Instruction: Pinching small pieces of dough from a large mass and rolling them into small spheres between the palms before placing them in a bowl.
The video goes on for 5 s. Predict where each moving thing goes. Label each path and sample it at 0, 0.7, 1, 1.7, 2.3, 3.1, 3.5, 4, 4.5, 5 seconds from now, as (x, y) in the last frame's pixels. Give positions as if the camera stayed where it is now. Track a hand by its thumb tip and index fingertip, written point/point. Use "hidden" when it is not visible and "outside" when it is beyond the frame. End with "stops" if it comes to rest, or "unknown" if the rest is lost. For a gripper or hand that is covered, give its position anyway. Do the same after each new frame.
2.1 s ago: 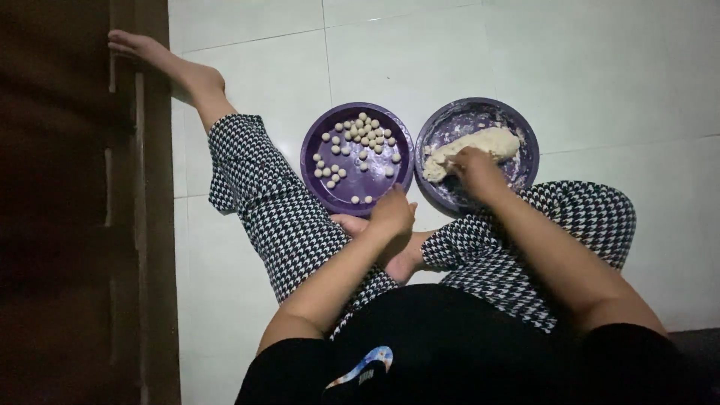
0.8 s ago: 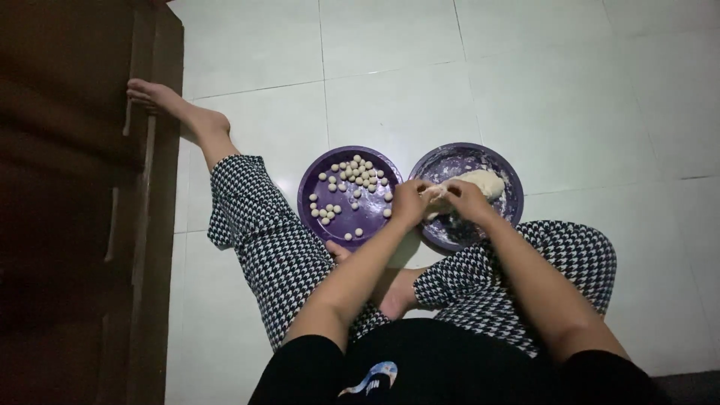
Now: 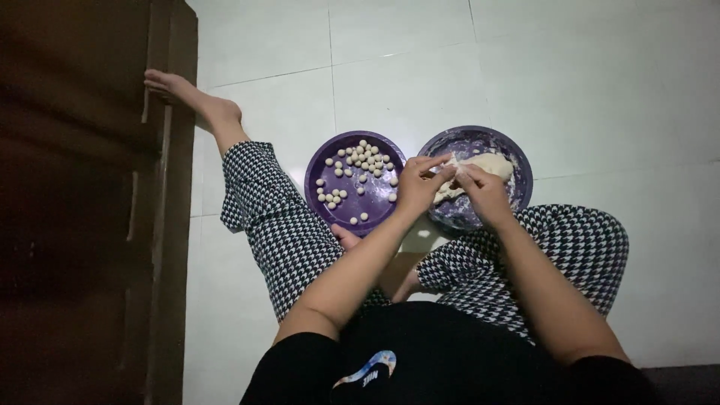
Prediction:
small dough ball: (452, 164) (451, 178) (448, 171) (445, 171) (449, 169) (453, 170) (444, 171) (442, 175) (467, 172) (464, 168)
left hand: (452, 169)/(445, 156) (449, 185)/(450, 171) (442, 177)/(443, 162) (446, 179)/(439, 170) (446, 171)/(449, 163) (452, 177)/(446, 168) (449, 181)/(438, 173) (447, 181)/(440, 174) (438, 181)/(436, 177) (437, 197)/(437, 198)
right hand: (458, 171)/(453, 170) (456, 177)/(457, 175) (447, 175)/(453, 161) (453, 171)/(456, 165) (455, 174)/(455, 166) (457, 174)/(458, 165) (447, 183)/(448, 171) (446, 182)/(449, 175) (466, 175)/(467, 173) (469, 167)/(467, 168)

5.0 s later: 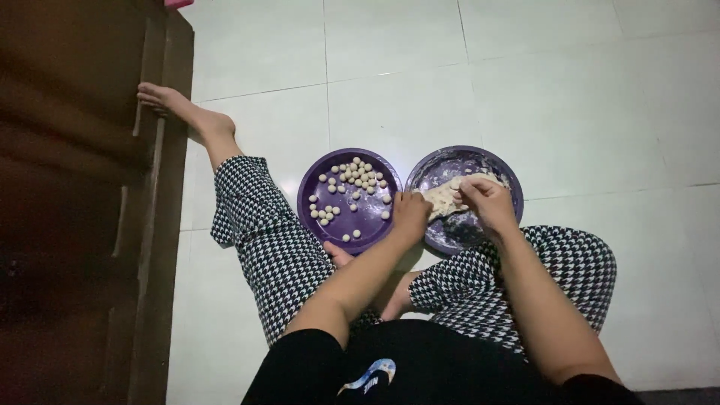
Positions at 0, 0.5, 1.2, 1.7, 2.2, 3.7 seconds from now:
small dough ball: (457, 183) (432, 206) hidden hidden hidden hidden
left hand: (431, 210)/(430, 212) (423, 172)/(442, 165) (442, 192)/(440, 167) (453, 184)/(458, 156) (423, 176)/(423, 149) (414, 194)/(418, 167)
right hand: (462, 182)/(459, 183) (443, 206)/(446, 206) (451, 178)/(447, 153) (494, 185)/(472, 144) (480, 189)/(476, 148) (466, 183)/(460, 132)

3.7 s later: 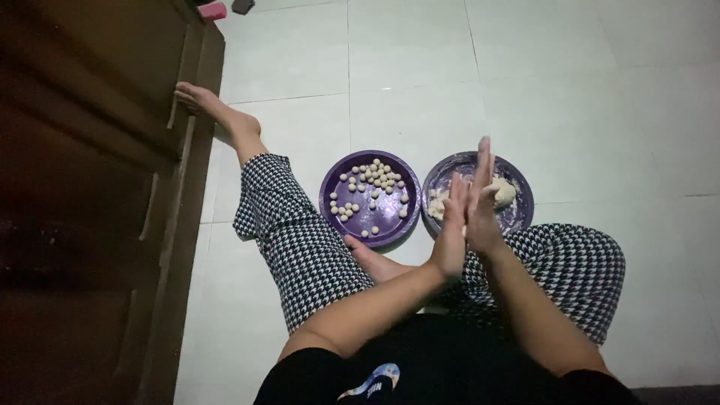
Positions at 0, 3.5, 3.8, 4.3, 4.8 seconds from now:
small dough ball: hidden (462, 232) (459, 231) (440, 241) hidden
left hand: (433, 197)/(436, 174) (458, 202)/(447, 172) (416, 194)/(433, 160) (416, 190)/(440, 199) (384, 221)/(380, 218)
right hand: (485, 186)/(479, 141) (496, 187)/(481, 144) (491, 185)/(474, 156) (467, 197)/(447, 191) (455, 204)/(439, 203)

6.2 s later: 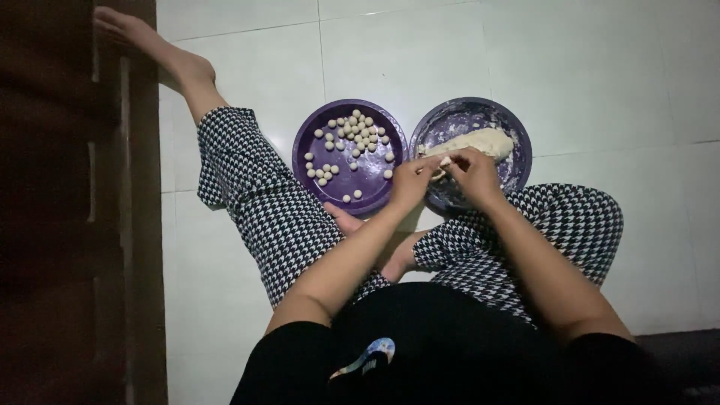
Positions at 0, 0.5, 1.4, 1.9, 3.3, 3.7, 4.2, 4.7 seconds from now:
small dough ball: (444, 162) (435, 164) (444, 166) (442, 167) (436, 180) (459, 170) (423, 181) (416, 188)
left hand: (436, 165)/(440, 161) (432, 163)/(427, 160) (439, 176)/(438, 162) (440, 175)/(435, 161) (436, 185)/(432, 186) (429, 177)/(427, 178) (428, 138)/(437, 133) (397, 147)/(394, 120)
right hand: (450, 167)/(449, 160) (441, 175)/(443, 165) (450, 168)/(452, 161) (442, 186)/(451, 165) (441, 183)/(445, 184) (460, 172)/(463, 162) (427, 184)/(436, 179) (418, 136)/(424, 96)

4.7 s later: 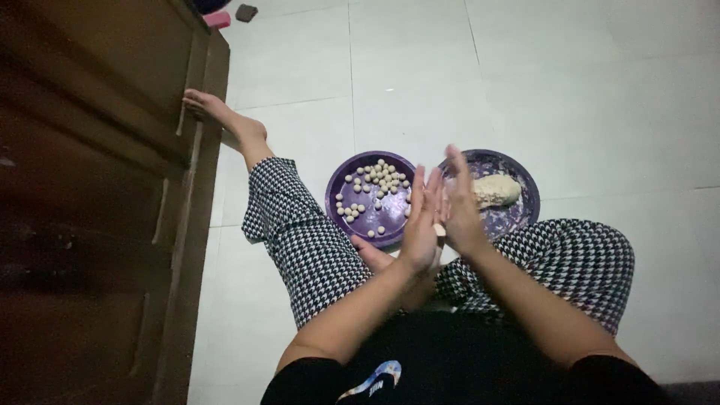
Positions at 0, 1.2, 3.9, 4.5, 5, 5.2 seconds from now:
left hand: (421, 194)/(419, 172) (367, 224)/(421, 181) (415, 218)/(429, 182) (421, 210)/(432, 177) (403, 205)/(407, 168) (414, 213)/(420, 176)
right hand: (440, 183)/(445, 151) (472, 191)/(459, 159) (481, 196)/(468, 144) (471, 212)/(464, 151) (470, 210)/(460, 149) (472, 201)/(459, 144)

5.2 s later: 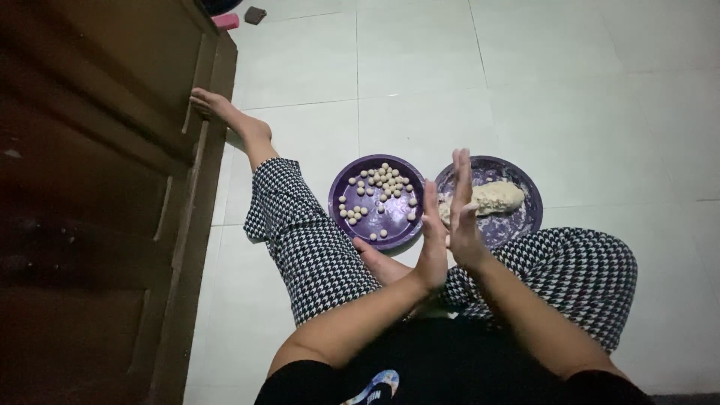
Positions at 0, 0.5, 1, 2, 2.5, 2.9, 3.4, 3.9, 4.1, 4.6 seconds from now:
small dough ball: (448, 241) (444, 242) (441, 244) (448, 245) (449, 231) (450, 235) (427, 251) hidden hidden hidden
left hand: (415, 216)/(421, 179) (409, 211)/(414, 178) (417, 199)/(418, 167) (417, 213)/(421, 176) (407, 207)/(422, 167) (407, 211)/(416, 184) (395, 218)/(400, 204) (403, 206)/(399, 199) (461, 215)/(455, 193) (479, 223)/(475, 198)
right hand: (474, 205)/(461, 147) (471, 216)/(457, 160) (466, 220)/(450, 171) (479, 202)/(461, 155) (497, 203)/(473, 142) (484, 208)/(470, 149) (431, 220)/(418, 221) (458, 199)/(456, 186) (490, 202)/(489, 181) (491, 212)/(486, 200)

